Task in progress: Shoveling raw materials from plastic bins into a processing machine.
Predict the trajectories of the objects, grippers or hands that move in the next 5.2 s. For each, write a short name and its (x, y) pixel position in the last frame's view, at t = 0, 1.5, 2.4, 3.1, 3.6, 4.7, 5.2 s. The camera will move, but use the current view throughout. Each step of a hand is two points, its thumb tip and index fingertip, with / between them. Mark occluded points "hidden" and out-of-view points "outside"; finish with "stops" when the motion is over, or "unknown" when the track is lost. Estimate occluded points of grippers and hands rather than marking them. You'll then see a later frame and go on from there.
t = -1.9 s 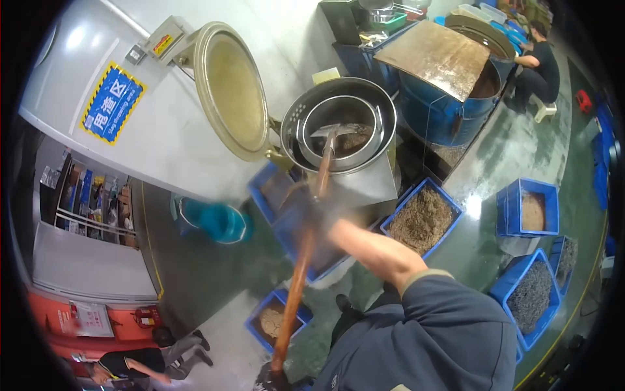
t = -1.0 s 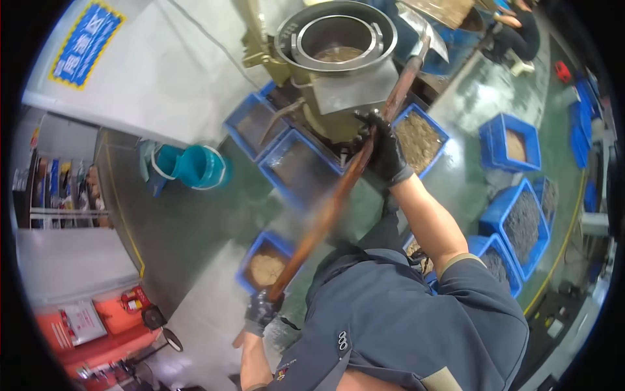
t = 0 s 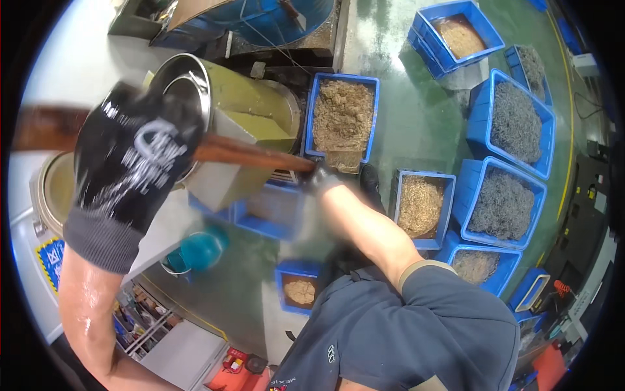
long wooden-handled metal shovel: (249, 154) (298, 225) (318, 229) (325, 215) (325, 216) (274, 288) (234, 312)
left hand: (175, 135)/(187, 108) (234, 286)/(226, 282) (280, 334)/(277, 328) (292, 307)/(288, 308) (293, 307)/(292, 309) (245, 363)/(243, 363) (218, 373)/(217, 374)
right hand: (316, 157)/(310, 155) (315, 192)/(313, 194) (318, 201)/(317, 201) (322, 192)/(319, 193) (327, 190)/(324, 192) (291, 230)/(292, 233) (248, 226)/(251, 231)

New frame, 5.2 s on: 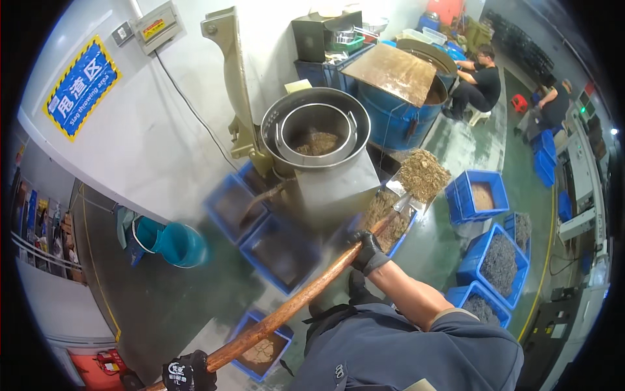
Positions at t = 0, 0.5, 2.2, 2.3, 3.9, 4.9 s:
long wooden-handled metal shovel: (314, 288) (271, 253) (327, 283) (326, 286) (401, 169) (307, 206)
left hand: (209, 365)/(206, 364) outside (263, 370)/(259, 370) (258, 367)/(255, 367) unknown
right hand: (353, 230)/(357, 233) (283, 184)/(286, 187) (340, 247)/(336, 248) (341, 249)/(339, 250) (390, 180)/(390, 176) (359, 219)/(351, 217)

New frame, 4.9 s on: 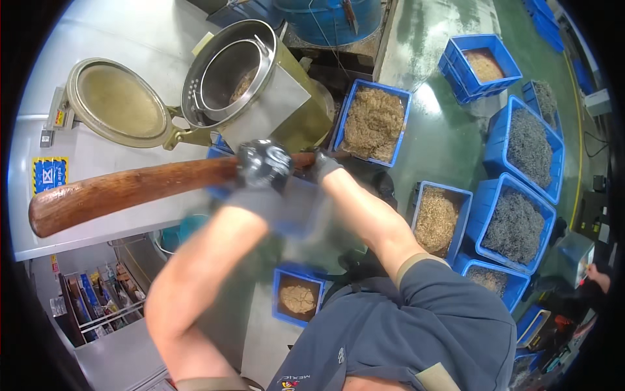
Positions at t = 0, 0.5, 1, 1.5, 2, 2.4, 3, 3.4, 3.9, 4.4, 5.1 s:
long wooden-handled metal shovel: (223, 172) (281, 241) (239, 190) (291, 225) (318, 209) (340, 205) (336, 214) (342, 222) (340, 231) (328, 231) (306, 236)
left hand: (285, 167)/(280, 164) (254, 284)/(243, 283) (207, 191)/(203, 187) (258, 274)/(245, 262) (277, 281)/(265, 282) (308, 306)/(295, 306) (305, 306)/(293, 304) (309, 348)/(298, 342) (299, 346)/(292, 348) (284, 332)/(284, 333) (245, 353)/(243, 356)
right hand: (313, 146)/(304, 147) (293, 208)/(294, 209) (288, 162)/(284, 160) (299, 204)/(300, 206) (331, 181)/(333, 183) (340, 183)/(339, 184) (339, 187)/(338, 188) (344, 193)/(342, 193) (341, 203)/(340, 204) (337, 198)/(336, 199) (326, 180)/(322, 187)

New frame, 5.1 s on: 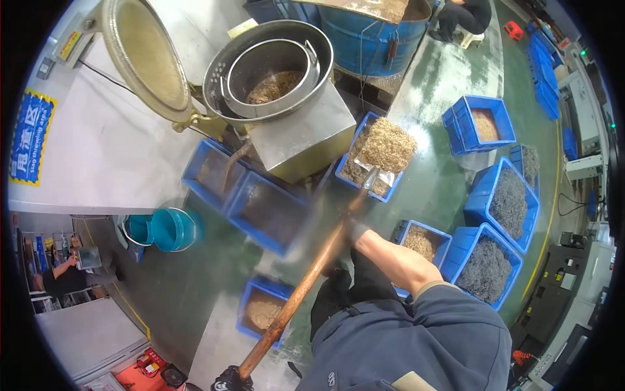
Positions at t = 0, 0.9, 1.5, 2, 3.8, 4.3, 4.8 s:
long wooden-handled metal shovel: (324, 257) (279, 253) (225, 229) (274, 223) (397, 71) (419, 95) (414, 96)
left hand: (246, 373)/(243, 376) outside outside (300, 380)/(297, 383) outside/(420, 3) unknown
right hand: (342, 204)/(336, 209) (323, 156)/(323, 160) (233, 111)/(238, 119) (248, 156)/(252, 160) (374, 118)/(374, 117) (413, 96)/(409, 97) (390, 125)/(389, 122)

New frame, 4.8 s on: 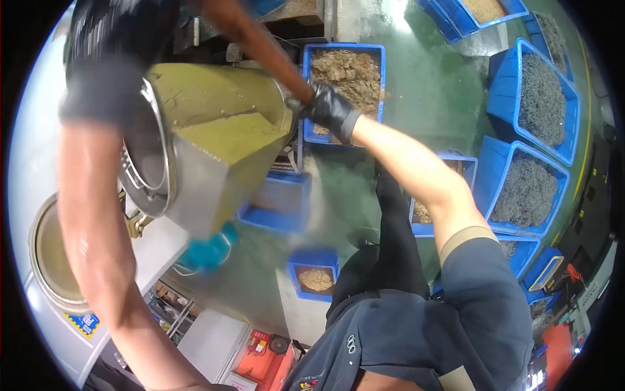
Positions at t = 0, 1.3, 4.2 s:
long wooden-handled metal shovel: (273, 61) (184, 250) (351, 214)
left hand: (115, 25)/outside (220, 306)/(213, 300) (312, 329)/(309, 331)
right hand: (290, 106)/(291, 95) (284, 162)/(279, 162) (355, 187)/(358, 186)

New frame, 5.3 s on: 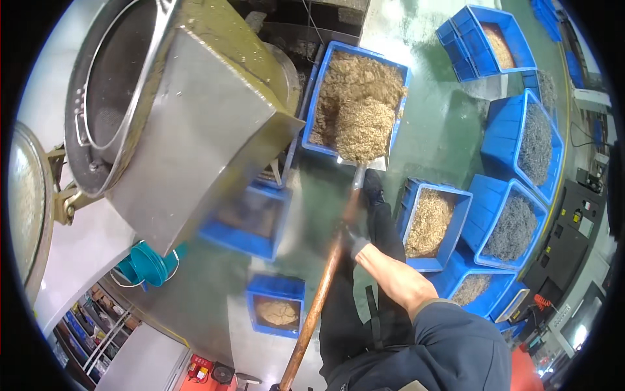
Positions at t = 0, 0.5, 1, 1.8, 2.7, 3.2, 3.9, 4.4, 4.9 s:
long wooden-handled metal shovel: (334, 259) (327, 276) (284, 367) outside (149, 382) (161, 385) outside (157, 388) (201, 388)
left hand: (284, 390)/outside (279, 390)/(282, 387) outside outside outside outside unknown
right hand: (335, 219)/(335, 221) (331, 225)/(330, 225) (318, 268)/(321, 273) (186, 281)/(209, 301) (88, 227)/(94, 233) (101, 184)/(103, 191) (86, 207)/(91, 222) (83, 160)/(100, 162) outside

